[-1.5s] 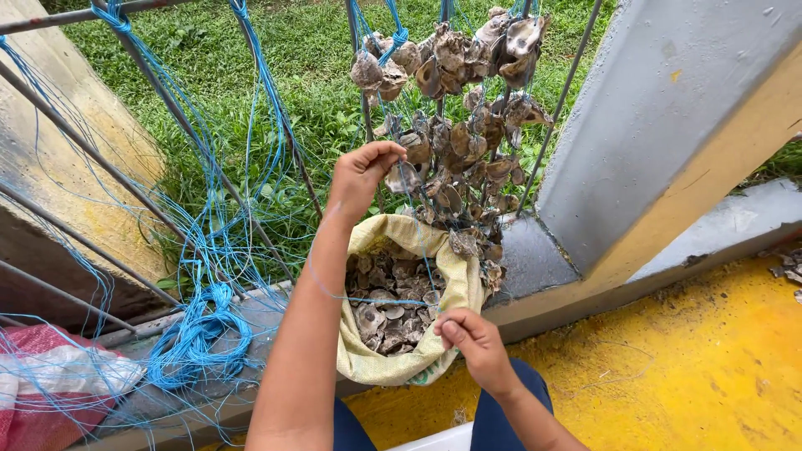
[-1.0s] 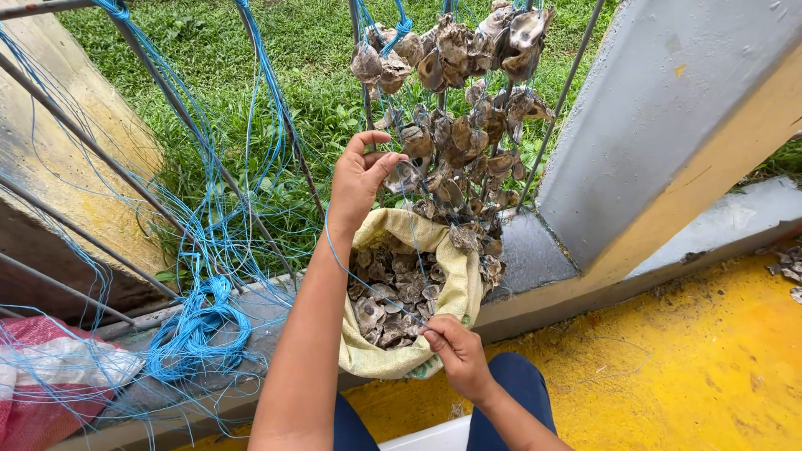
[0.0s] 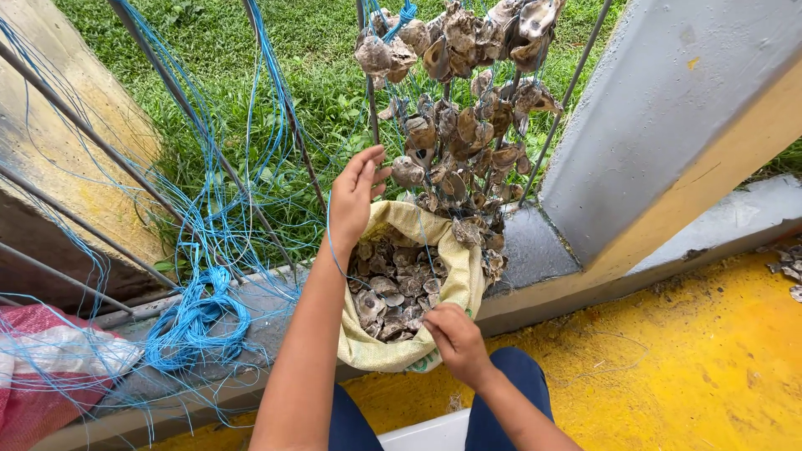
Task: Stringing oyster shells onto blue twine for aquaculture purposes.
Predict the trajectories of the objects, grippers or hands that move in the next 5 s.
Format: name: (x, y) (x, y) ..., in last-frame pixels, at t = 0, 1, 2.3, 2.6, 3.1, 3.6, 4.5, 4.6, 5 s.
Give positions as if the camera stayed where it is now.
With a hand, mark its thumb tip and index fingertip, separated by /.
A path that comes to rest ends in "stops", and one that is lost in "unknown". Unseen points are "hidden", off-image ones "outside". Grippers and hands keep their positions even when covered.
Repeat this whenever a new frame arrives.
small oval oyster shell: hidden hidden hidden (392, 279) (394, 280) (387, 278) (400, 291) (399, 291) (418, 275)
strand of blue twine: (336, 257) (417, 255) (409, 283) (411, 276) (406, 289) (401, 289) (404, 281) (403, 280) (412, 297)
left hand: (373, 164)/(382, 150) (433, 313)/(434, 302) (375, 265)/(363, 269) (385, 282)/(385, 282) (376, 277)/(396, 281) (372, 281)/(378, 281) (395, 290)/(397, 282) (398, 288)/(397, 281) (412, 333)/(420, 331)
right hand: (425, 326)/(423, 322) (428, 265)/(414, 270) (419, 294)/(412, 297) (420, 287)/(415, 285) (411, 293)/(409, 281) (411, 296)/(409, 288) (411, 283)/(411, 288) (410, 284)/(409, 287) (416, 272)/(413, 268)

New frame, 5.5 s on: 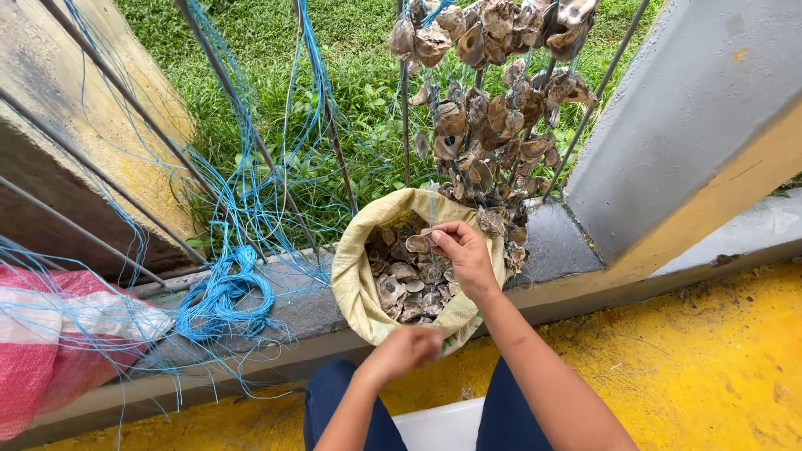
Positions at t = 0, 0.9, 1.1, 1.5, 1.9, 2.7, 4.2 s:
small oval oyster shell: (420, 243) (403, 246) (407, 238) (426, 235) (428, 227) (433, 208) (413, 213)
strand of blue twine: (434, 269) (415, 232) (418, 230) (430, 209) (444, 187) (435, 183) (444, 206)
left hand: (440, 342)/(441, 347) (409, 268)/(409, 261) (411, 266)/(412, 262) (422, 233)/(422, 234) (439, 193)/(439, 183) (421, 198)/(425, 194) (405, 197)/(408, 187)
right hand: (436, 233)/(434, 231) (423, 239)/(421, 234) (427, 229)/(425, 223) (433, 219)/(430, 213) (437, 211)/(439, 203) (442, 197)/(444, 191) (526, 203)/(510, 203)

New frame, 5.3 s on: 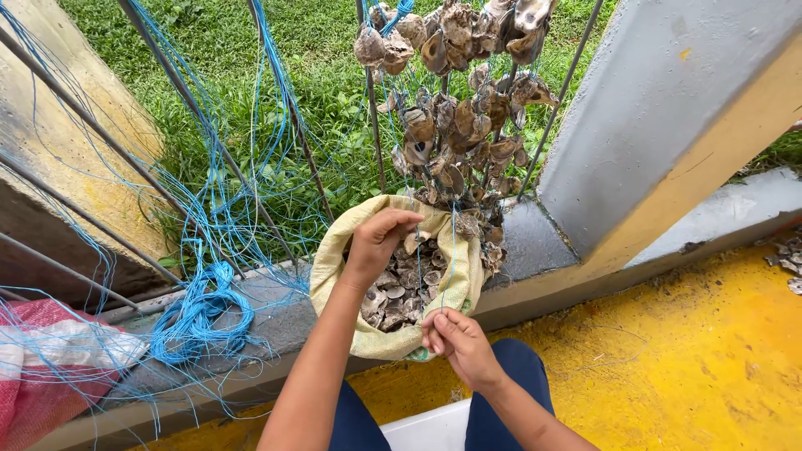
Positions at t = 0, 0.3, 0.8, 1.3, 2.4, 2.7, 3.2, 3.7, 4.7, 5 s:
small oval oyster shell: (415, 241) (420, 247) (419, 247) (414, 251) (409, 191) stops
strand of blue twine: (419, 269) (419, 277) (441, 294) (440, 297) (414, 230) (419, 232) (427, 245) stops
left hand: (410, 228)/(419, 217) (410, 234)/(417, 224) (405, 234)/(400, 219) (405, 238)/(395, 231) (398, 276)/(398, 272) (397, 272)/(396, 265) (400, 295)/(404, 298) (402, 299)/(399, 296) (410, 270)/(405, 263) (412, 282)/(408, 279)
right hand: (440, 317)/(425, 327) (431, 325)/(417, 333) (430, 335)/(417, 340) (426, 338)/(414, 344) (395, 270)/(387, 259) (423, 243)/(417, 233) (425, 267)/(417, 265) (424, 273)/(415, 273) (427, 267)/(422, 268) (427, 268)/(421, 269)

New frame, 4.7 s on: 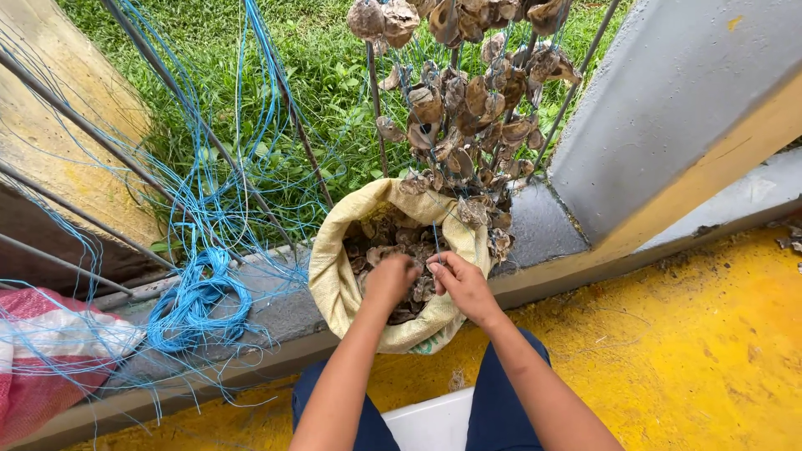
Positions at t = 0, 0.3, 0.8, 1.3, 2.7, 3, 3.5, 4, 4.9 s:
pale ridged oyster shell: hidden hidden (390, 257) (393, 254) (390, 252) (392, 257) (406, 268) (401, 279) (408, 303)
strand of blue twine: (436, 242) (434, 242) (427, 246) (424, 246) (408, 264) (408, 266) (411, 240) (404, 277) (402, 338)
left hand: (414, 264)/(408, 257) (416, 276)/(412, 272) (380, 267)/(373, 264) (388, 262)/(384, 264) (389, 266)/(384, 267) (393, 272)/(387, 272) (402, 290)/(395, 282) (398, 294)/(397, 286) (423, 377)/(429, 381)
right hand: (433, 266)/(428, 266) (433, 267)/(427, 267) (431, 270)/(425, 267) (429, 271)/(424, 265) (414, 274)/(414, 282) (413, 274)/(412, 282) (424, 252)/(420, 269) (410, 288)/(407, 279) (403, 311)/(408, 277)

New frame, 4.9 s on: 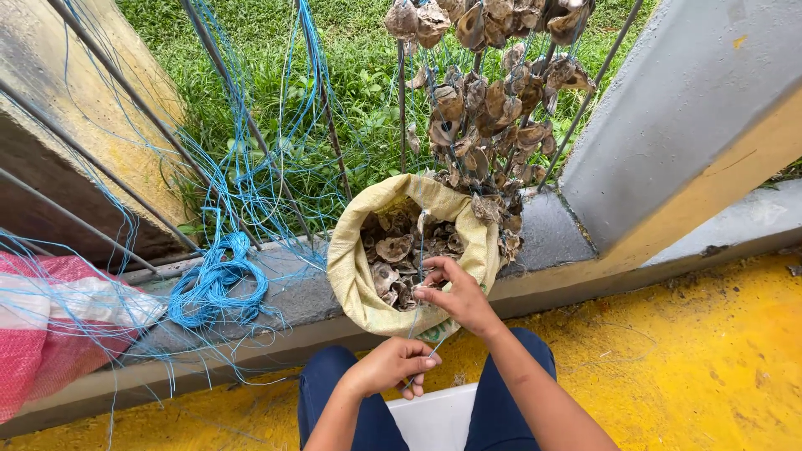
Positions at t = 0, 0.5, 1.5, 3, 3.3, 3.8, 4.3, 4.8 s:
pale ridged oyster shell: (422, 288) (412, 291) hidden (428, 265) (424, 288) (433, 288) (424, 292) (429, 289)
strand of blue twine: (415, 321) (401, 304) (425, 267) (411, 248) (443, 283) (449, 304) (434, 307) (440, 305)
left hand: (432, 359)/(437, 365) (401, 312)/(400, 306) (423, 273)/(423, 262) (418, 269)/(419, 259) (412, 278)/(421, 264) (408, 283)/(420, 269) (420, 287)/(426, 272) (425, 287)/(428, 274)
right hand: (417, 295)/(424, 264) (413, 292)/(413, 283) (425, 281)/(433, 279) (466, 252)/(455, 251) (471, 275)/(459, 284) (457, 314)/(447, 321) (446, 327)/(436, 334) (441, 326)/(433, 335)

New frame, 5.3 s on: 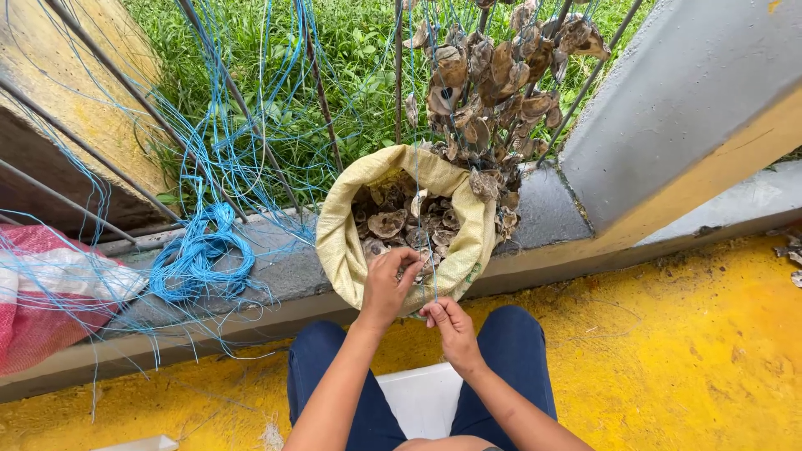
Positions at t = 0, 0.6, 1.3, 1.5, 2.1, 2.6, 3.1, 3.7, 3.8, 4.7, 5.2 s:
pale ridged oyster shell: (422, 263) (421, 261) (439, 232) (452, 237) (462, 237) (468, 236) (454, 232) (446, 231) stops
strand of blue twine: (432, 283) (432, 281) (434, 245) (450, 254) (459, 253) (462, 250) (454, 255) (431, 246) stops
left hand: (419, 265)/(414, 257) (418, 262)/(411, 249) (392, 239)/(396, 235) (394, 239)/(397, 236) (436, 244)/(439, 240) (450, 246)/(443, 232) (406, 223)/(407, 227) (396, 244)/(396, 234) (406, 248)/(408, 240) (421, 252)/(424, 251) (393, 231)/(396, 234)
right hand: (433, 307)/(424, 313) (455, 280)/(442, 286) (447, 263)/(446, 254) (458, 268)/(457, 259) (466, 262)/(466, 260) (470, 263)/(472, 262) (458, 265)/(459, 260) (440, 263)/(441, 257) (440, 263)/(440, 257) (448, 261)/(447, 253) (441, 261)/(441, 256)

